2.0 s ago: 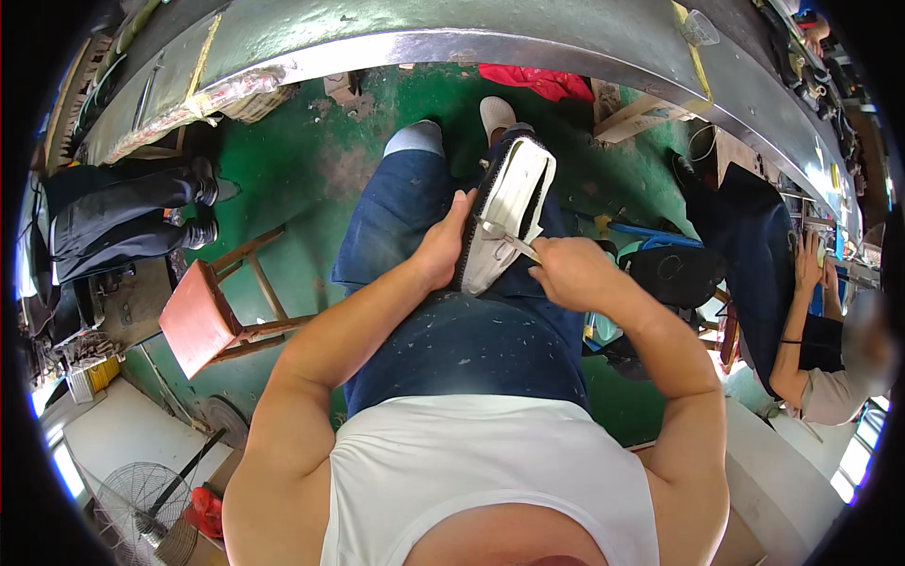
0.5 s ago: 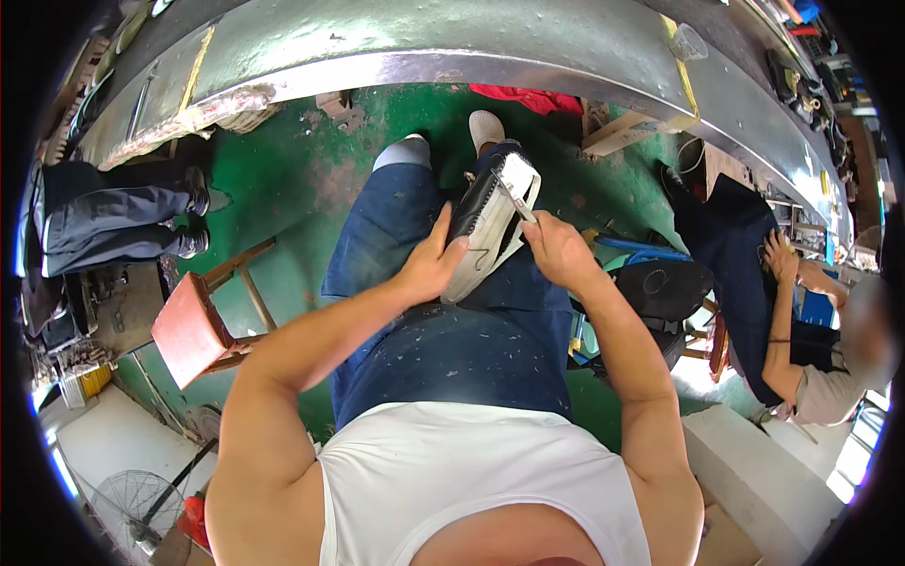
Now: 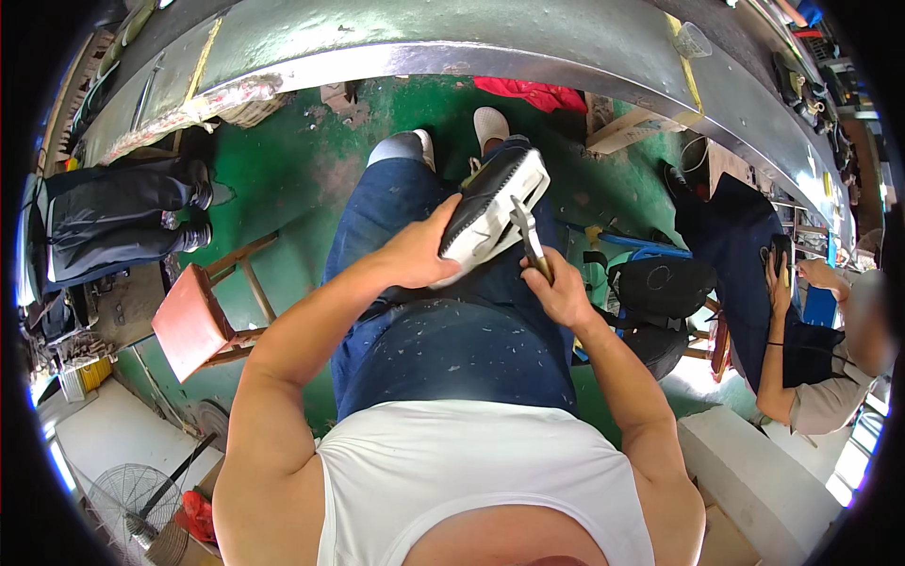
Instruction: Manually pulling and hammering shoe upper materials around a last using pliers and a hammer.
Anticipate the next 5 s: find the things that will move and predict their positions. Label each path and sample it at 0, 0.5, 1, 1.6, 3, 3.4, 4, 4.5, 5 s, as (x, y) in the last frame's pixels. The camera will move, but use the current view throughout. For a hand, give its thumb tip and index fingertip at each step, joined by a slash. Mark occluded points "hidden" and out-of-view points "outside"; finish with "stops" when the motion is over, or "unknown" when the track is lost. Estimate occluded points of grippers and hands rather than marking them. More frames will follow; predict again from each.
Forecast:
metal lasting pliers: (533, 243) (554, 243) (524, 230) (508, 251) (519, 286) (504, 305) (507, 327) (527, 206) (557, 207)
black shoe on last, marked 2: (491, 215) (480, 224) (487, 231) (481, 228) (487, 235) (490, 226) (490, 230) (489, 226) (464, 123)
left hand: (454, 267)/(455, 196) (521, 141)/(501, 143) (467, 184)/(481, 192) (492, 194)/(486, 190) (503, 214)/(486, 188) (499, 231)/(480, 184) (478, 261)/(451, 202) (481, 263)/(456, 198) (404, 71)/(478, 86)
right hand: (528, 272)/(531, 253) (553, 270)/(552, 258) (539, 250)/(543, 227) (499, 264)/(493, 268) (530, 298)/(534, 285) (529, 311)/(536, 297) (540, 334)/(542, 327) (534, 219)/(540, 237) (556, 227)/(564, 234)

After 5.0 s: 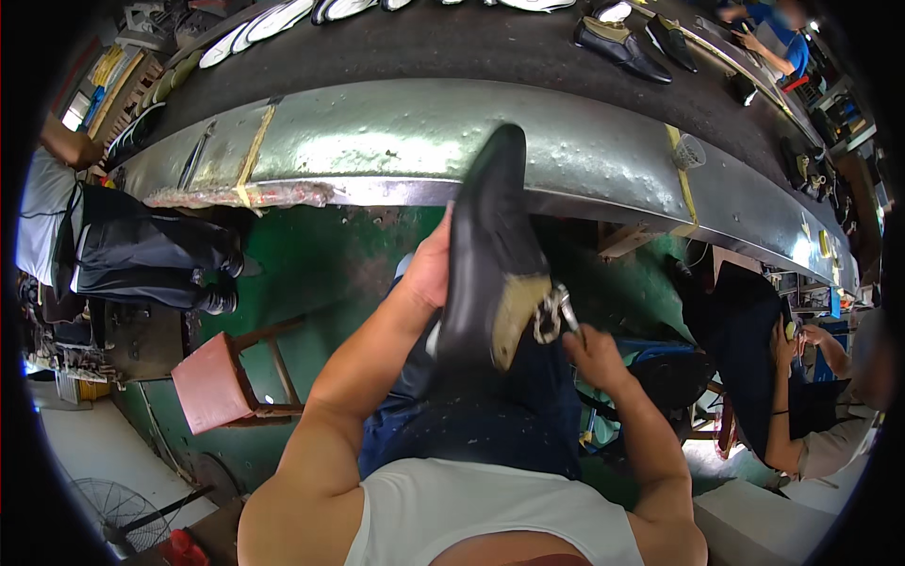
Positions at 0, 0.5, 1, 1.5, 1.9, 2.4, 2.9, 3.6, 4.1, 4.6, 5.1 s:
metal lasting pliers: (568, 314) (536, 379) (536, 379) (536, 379) (536, 379) (536, 379) (536, 379) (536, 379) (545, 381) (532, 274) (588, 227)
black shoe on last, marked 2: (491, 255) (482, 230) (494, 215) (546, 92) (564, 55) (581, 67) stops
black shoe on last, marked S: hidden hidden hidden outside outside outside outside (402, 96) (414, 162) (492, 355) (522, 371)
black shoe on last, marked S: hidden hidden hidden outside outside outside outside (346, 81) (340, 119) stops
left hand: (443, 206)/(503, 220) (436, 213)/(504, 223) (442, 191)/(510, 192) (523, 50)/(569, 71) (577, 73)/(555, 45) (436, 1)/(413, 7) outside/(448, 7) (341, 175)/(324, 128) (464, 104)/(446, 90) (492, 328)/(491, 267) (539, 360)/(556, 312)
right hand: (566, 339)/(573, 343) (538, 379)/(547, 348) (538, 296)/(547, 252) (616, 186)/(636, 166) (617, 189)/(634, 166) (621, 206)/(637, 177) (614, 206)/(629, 180) (557, 330)/(565, 305) (560, 419)/(552, 391) (526, 323)/(525, 290) (570, 271)/(572, 265)

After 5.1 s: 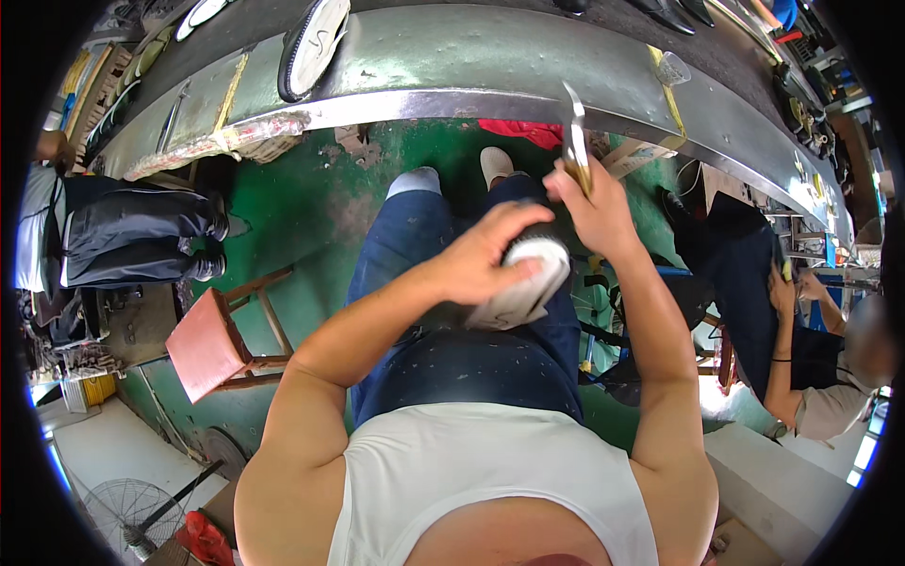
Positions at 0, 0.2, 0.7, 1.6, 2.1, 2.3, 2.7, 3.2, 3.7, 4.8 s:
metal lasting pliers: (577, 144) (560, 252) (533, 262) (530, 259) (546, 231) (545, 240) (554, 272) (516, 293) (527, 289) (534, 245)
black shoe on last, marked S: (516, 276) (485, 250) (493, 250) (495, 259) (502, 252) (503, 256) (503, 252) (506, 254) (505, 245) (503, 252)
left hand: (534, 267)/(548, 215) (486, 200)/(487, 174) (485, 204)/(487, 170) (498, 213)/(499, 188) (496, 215)/(495, 192) (484, 240)/(491, 219) (478, 290)/(479, 233) (473, 252)/(480, 248) (471, 246)/(472, 232) (487, 278)/(465, 241)
right hand: (559, 173)/(562, 169) (553, 283)/(546, 276) (543, 268)/(518, 277) (546, 287)/(556, 277) (534, 256)/(548, 259) (523, 266)/(540, 258) (557, 299)/(558, 281) (544, 315)/(548, 301) (546, 307)/(548, 274) (535, 256)/(545, 252)

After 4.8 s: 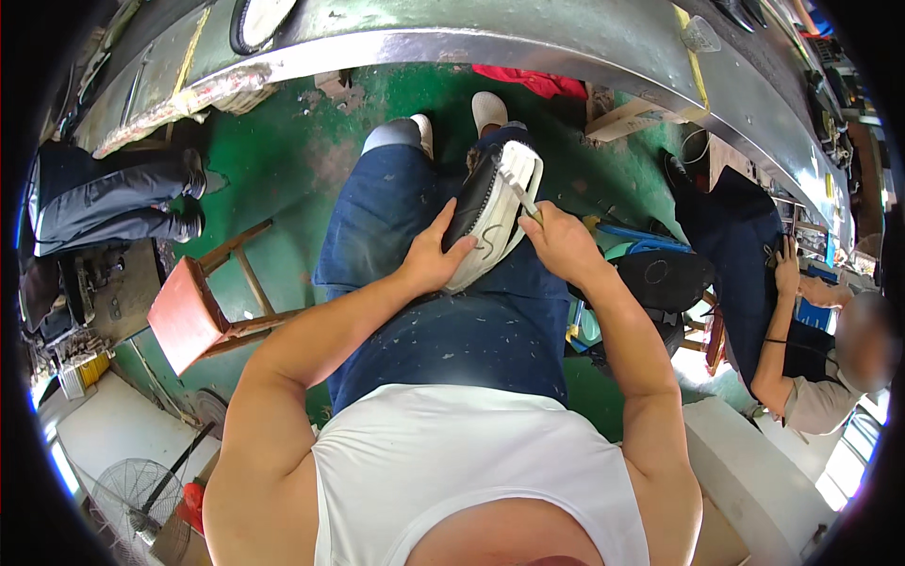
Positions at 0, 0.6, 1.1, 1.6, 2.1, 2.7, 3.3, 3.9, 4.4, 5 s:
metal lasting pliers: (526, 201) (556, 242) (519, 227) (493, 226) (512, 210) (529, 202) (530, 228) (529, 178) (504, 243) (498, 249)
black shoe on last, marked S: (491, 215) (487, 180) (492, 212) (475, 209) (480, 206) (486, 206) (492, 209) (487, 212) (492, 211) (483, 202)
left hand: (472, 241)/(450, 198) (509, 187)/(514, 114) (468, 165)/(491, 183) (460, 177)/(476, 178) (482, 179)/(476, 168) (493, 178)/(483, 172) (505, 174)/(495, 172) (509, 190)/(508, 189) (509, 188)/(509, 190) (487, 199)/(489, 174)
right hand: (526, 220)/(538, 215) (541, 268)/(543, 254) (534, 262)/(539, 227) (494, 253)/(500, 252) (505, 236)/(505, 246) (539, 233)/(536, 233) (537, 243)/(520, 252) (537, 203)/(542, 222) (539, 265)/(538, 231) (505, 274)/(509, 263)

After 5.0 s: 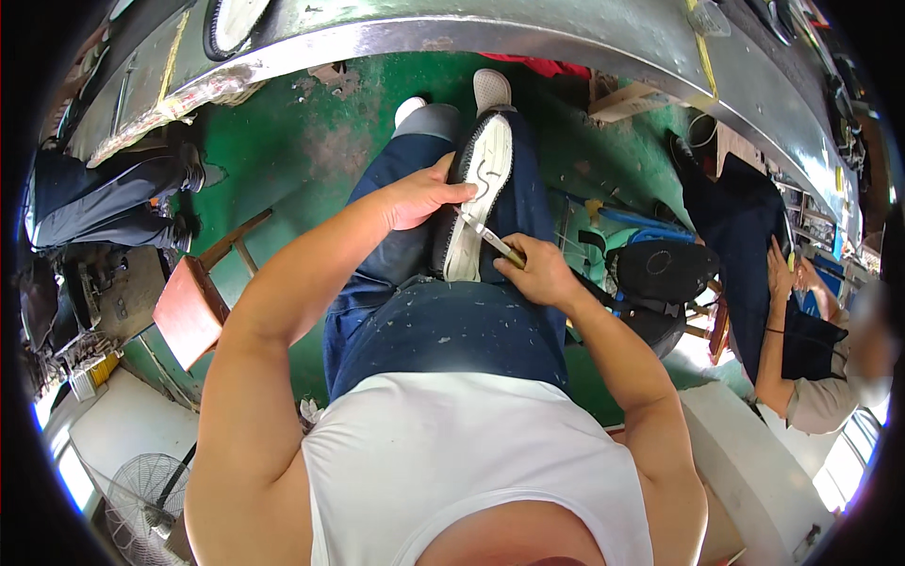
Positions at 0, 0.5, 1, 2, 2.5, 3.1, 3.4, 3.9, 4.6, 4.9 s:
metal lasting pliers: (495, 241) (510, 274) (496, 300) (543, 209) (542, 198) (539, 194) (545, 198) (496, 231) (519, 175) (567, 133)
black shoe on last, marked S: (475, 197) (485, 206) (484, 207) (468, 115) outside outside stops
black shoe on last, marked S: (236, 23) (236, 23) (236, 23) (236, 23) (236, 23) outside (354, 125) (444, 217) (492, 235) (480, 216)
left hand: (481, 191)/(485, 162) (484, 212)/(469, 165) (470, 236)/(444, 179) (472, 89)/(468, 76) outside outside (337, 50)/(344, 26) (434, 166)/(439, 121) (533, 197)/(540, 149) (498, 182)/(502, 129)
right hand: (502, 266)/(506, 254) (522, 298)/(526, 285) (530, 313)/(529, 303) (548, 212)/(528, 224) (551, 203)/(527, 218) (549, 197)/(527, 210) (534, 218)/(528, 214) (488, 278)/(490, 246) (561, 195)/(557, 154) (539, 174)/(551, 162)

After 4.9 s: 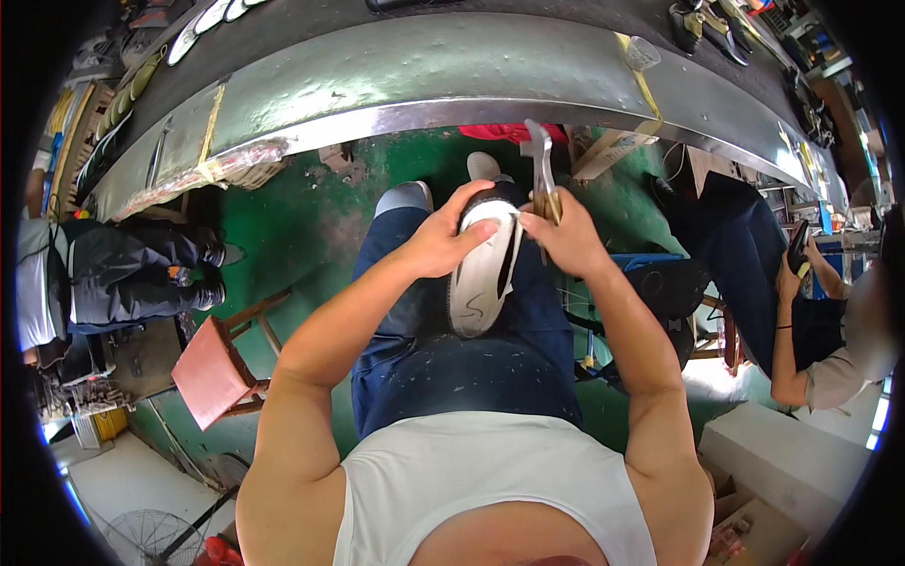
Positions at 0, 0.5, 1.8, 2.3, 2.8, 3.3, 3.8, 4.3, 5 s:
metal lasting pliers: (544, 181) (519, 265) (533, 242) (529, 233) (561, 245) (505, 291) (511, 281) (502, 278) (528, 247)
left hand: (495, 228)/(493, 186) (476, 220)/(474, 186) (481, 213)/(480, 186) (459, 251)/(473, 221) (469, 292)/(477, 238) (483, 307)/(466, 247) (466, 256)/(475, 248) (448, 240)/(457, 243) (473, 254)/(478, 221)
right hand: (528, 218)/(537, 209) (513, 290)/(507, 290) (530, 280)/(534, 282) (494, 273)/(524, 259) (540, 281)/(550, 270) (540, 314)/(527, 285) (540, 315)/(540, 296) (518, 300)/(518, 273) (534, 268)/(539, 270)

